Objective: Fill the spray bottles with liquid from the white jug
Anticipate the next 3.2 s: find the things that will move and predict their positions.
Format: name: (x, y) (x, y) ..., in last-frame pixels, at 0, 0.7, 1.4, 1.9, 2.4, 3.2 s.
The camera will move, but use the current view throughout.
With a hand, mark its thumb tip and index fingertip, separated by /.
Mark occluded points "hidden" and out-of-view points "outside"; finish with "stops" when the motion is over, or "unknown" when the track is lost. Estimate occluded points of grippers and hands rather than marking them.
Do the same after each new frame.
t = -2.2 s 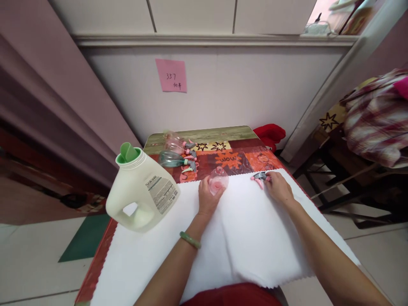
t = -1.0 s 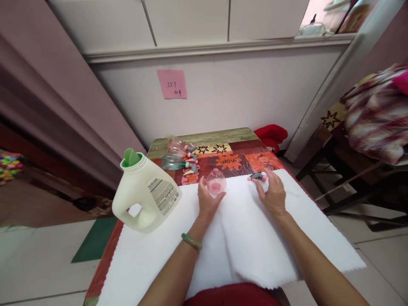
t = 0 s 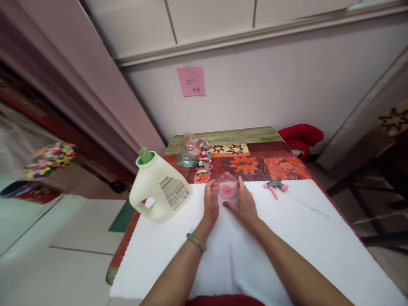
white jug with green spout: (161, 188) (161, 188) (155, 209) (166, 210) (155, 219) (155, 208)
left hand: (214, 188)/(216, 182) (147, 209)/(131, 207) (134, 213)/(129, 214) (148, 212)/(142, 212) (143, 246)/(133, 221) (152, 229)/(142, 212)
right hand: (225, 200)/(240, 177) (238, 198)/(251, 179) (191, 221)/(197, 194) (182, 217)/(188, 194) (182, 218)/(188, 194) (198, 198)/(195, 190)

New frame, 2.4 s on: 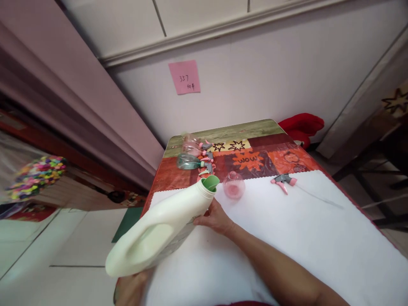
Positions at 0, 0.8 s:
white jug with green spout: (163, 229) (161, 218)
left hand: (152, 262)/(138, 234) (161, 242)/(147, 223)
right hand: (192, 226)/(195, 199) (207, 203)/(202, 193)

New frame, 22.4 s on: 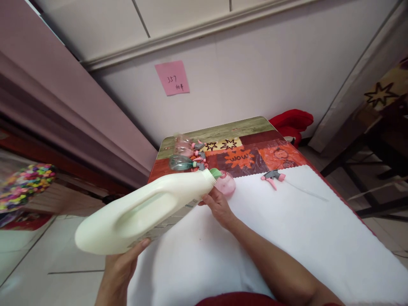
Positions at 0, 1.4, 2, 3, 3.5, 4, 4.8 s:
white jug with green spout: (147, 213) hidden (121, 211) (141, 209) stops
clear pink spray bottle body: (226, 184) (226, 184) (226, 184) (224, 184) (222, 183) (221, 186) (219, 191)
pink and gray spray head with tube: (273, 176) (273, 176) (274, 177) (261, 116) (232, 133) (220, 136) (209, 156)
right hand: (202, 195)/(198, 188) (260, 197)/(260, 193) (279, 182)/(284, 184) (249, 138)/(251, 138) (221, 150)/(226, 150) (212, 152)/(214, 150) (206, 161)/(205, 171)

